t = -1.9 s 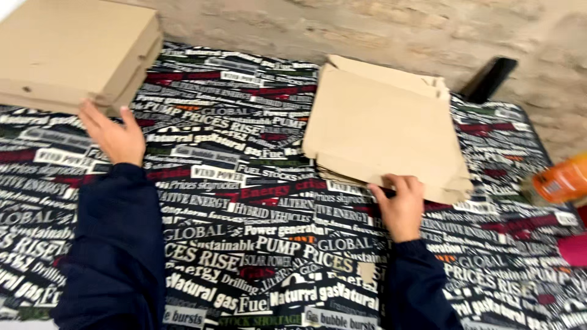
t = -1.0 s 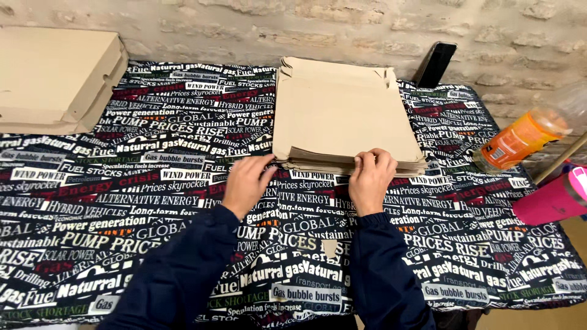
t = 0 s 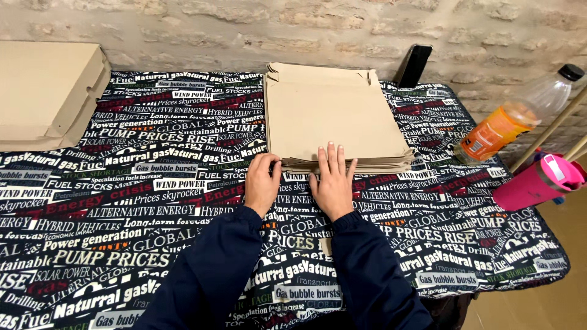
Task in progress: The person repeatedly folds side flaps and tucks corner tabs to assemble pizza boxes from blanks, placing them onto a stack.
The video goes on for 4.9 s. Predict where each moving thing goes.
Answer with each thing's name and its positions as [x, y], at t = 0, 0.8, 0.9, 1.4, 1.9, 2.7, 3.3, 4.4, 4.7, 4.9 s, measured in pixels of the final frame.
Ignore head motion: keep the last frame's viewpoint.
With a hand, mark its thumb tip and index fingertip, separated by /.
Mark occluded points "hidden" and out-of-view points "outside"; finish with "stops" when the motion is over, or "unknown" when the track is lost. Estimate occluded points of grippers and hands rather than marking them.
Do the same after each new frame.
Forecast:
brown cardboard pizza box lid: [331, 116] [329, 113] [329, 113] [334, 113] [337, 115] [333, 117] [335, 122] [341, 124] [336, 139] [332, 139]
left hand: [278, 162]/[278, 160] [278, 166]/[280, 158] [280, 168]/[281, 159] [294, 180]/[300, 155] [284, 171]/[283, 159] [287, 168]/[283, 164] [289, 170]/[285, 166] [297, 180]/[304, 163] [297, 178]/[298, 159] [287, 171]/[285, 161]
right hand: [312, 176]/[320, 149] [314, 172]/[318, 158] [315, 172]/[318, 159] [313, 174]/[318, 160] [326, 167]/[329, 163] [320, 167]/[323, 167] [320, 169]/[323, 170] [351, 172]/[357, 170] [316, 177]/[323, 174] [307, 179]/[314, 175]

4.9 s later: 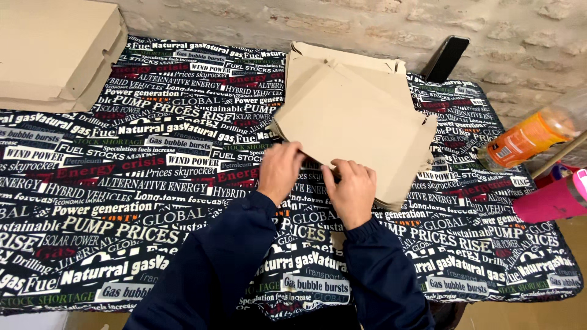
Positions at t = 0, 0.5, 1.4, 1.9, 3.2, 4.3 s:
brown cardboard pizza box lid: [354, 128] [343, 115] [333, 109] [360, 122] stops
left hand: [303, 157]/[302, 146] [309, 169]/[311, 157] [296, 167]/[298, 159] [289, 158]/[293, 142] [290, 156]/[293, 154] [291, 154]/[295, 145]
right hand: [324, 168]/[332, 164] [336, 165]/[336, 164] [348, 167]/[347, 161] [338, 162]/[344, 165] stops

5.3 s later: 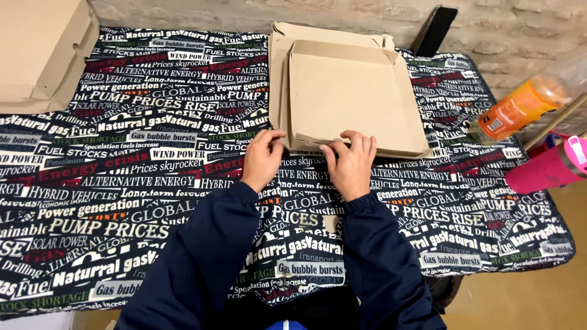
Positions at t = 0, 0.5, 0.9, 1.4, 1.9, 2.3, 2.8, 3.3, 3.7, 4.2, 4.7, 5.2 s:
brown cardboard pizza box lid: [350, 97] [351, 97] [354, 104] [341, 106] [343, 110] [325, 89] [331, 94] [328, 94] [336, 92] [340, 88] [342, 87] [345, 87]
left hand: [279, 144]/[286, 137] [294, 144]/[292, 142] [294, 144]/[293, 145] [279, 132]/[278, 126] [307, 151]/[308, 145] [275, 134]/[256, 105] [280, 143]/[274, 131] [280, 145]/[271, 120] [283, 146]/[284, 120] [288, 142]/[282, 140] stops
right hand: [321, 147]/[332, 150] [322, 146]/[332, 151] [312, 147]/[323, 152] [315, 150]/[320, 152] [322, 148]/[324, 152] [320, 150]/[320, 148] [380, 153]/[373, 135] [336, 153]/[339, 149] [319, 146]/[334, 142] [322, 138]/[334, 132] [321, 140]/[330, 136] [323, 138]/[332, 138]

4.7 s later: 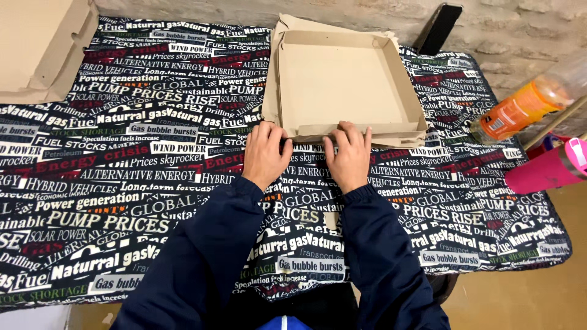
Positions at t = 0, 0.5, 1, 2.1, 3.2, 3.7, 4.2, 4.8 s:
brown cardboard pizza box lid: [347, 85] [349, 85] [349, 86] [348, 95] [332, 84] [322, 78] [316, 81] [336, 85]
left hand: [288, 142]/[283, 141] [288, 141]/[286, 139] [295, 138]/[291, 137] [303, 145]/[303, 137] [286, 131]/[277, 106] [276, 135]/[272, 124] [278, 138]/[271, 122] [278, 136]/[282, 115]
right hand: [324, 138]/[332, 134] [326, 136]/[334, 137] [326, 138]/[333, 140] [312, 143]/[319, 145] [333, 140]/[334, 137] [375, 144]/[371, 125] [327, 142]/[335, 138] [313, 138]/[327, 128]

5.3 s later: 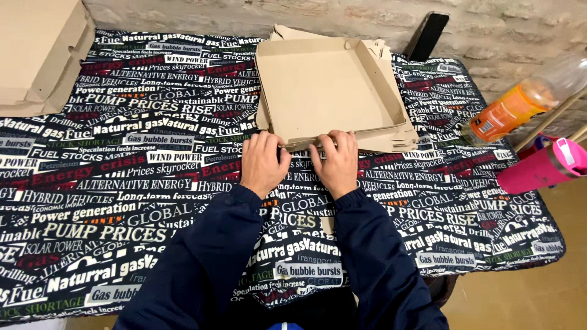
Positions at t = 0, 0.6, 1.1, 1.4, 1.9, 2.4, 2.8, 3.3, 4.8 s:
brown cardboard pizza box lid: [327, 93] [327, 92] [328, 92] [328, 93] [327, 93] [327, 94] [328, 92] [328, 89] [422, 58]
left hand: [284, 150]/[281, 146] [290, 146]/[287, 146] [291, 145]/[288, 141] [284, 143]/[281, 135] [282, 145]/[288, 137] [280, 146]/[287, 140] [278, 145]/[285, 139] [276, 144]/[283, 138] [293, 148]/[284, 131]
right hand: [312, 146]/[320, 138] [315, 145]/[319, 144] [318, 142]/[321, 142] [326, 140]/[329, 131] [306, 143]/[302, 140] [301, 145]/[288, 143] [298, 142]/[291, 143] [295, 143]/[292, 144] [506, 85]/[511, 87]

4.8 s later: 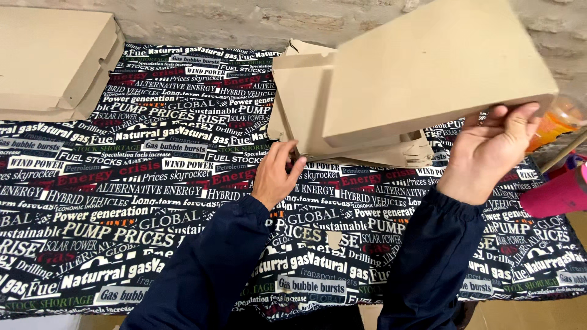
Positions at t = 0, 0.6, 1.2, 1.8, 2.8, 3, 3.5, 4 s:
brown cardboard pizza box lid: [438, 73] [361, 105] [354, 100] [347, 95] [340, 93] [338, 94] [337, 100] [336, 105]
brown cardboard pizza box base: [330, 106] [339, 107] [340, 107] [341, 106] [342, 103] [343, 102] [342, 106] [340, 110]
left hand: [304, 159]/[296, 142] [315, 169]/[310, 140] [309, 168]/[322, 153] [304, 162]/[308, 140] [299, 161]/[296, 132] [298, 161]/[294, 132] [289, 159]/[291, 139] [283, 154]/[285, 136]
right hand: [529, 103]/[534, 105] [457, 120]/[454, 123] [438, 123]/[438, 124] [422, 132]/[424, 119] [412, 130]/[413, 119] [406, 126]/[406, 122] [409, 129]/[407, 132] [404, 132]/[405, 131]

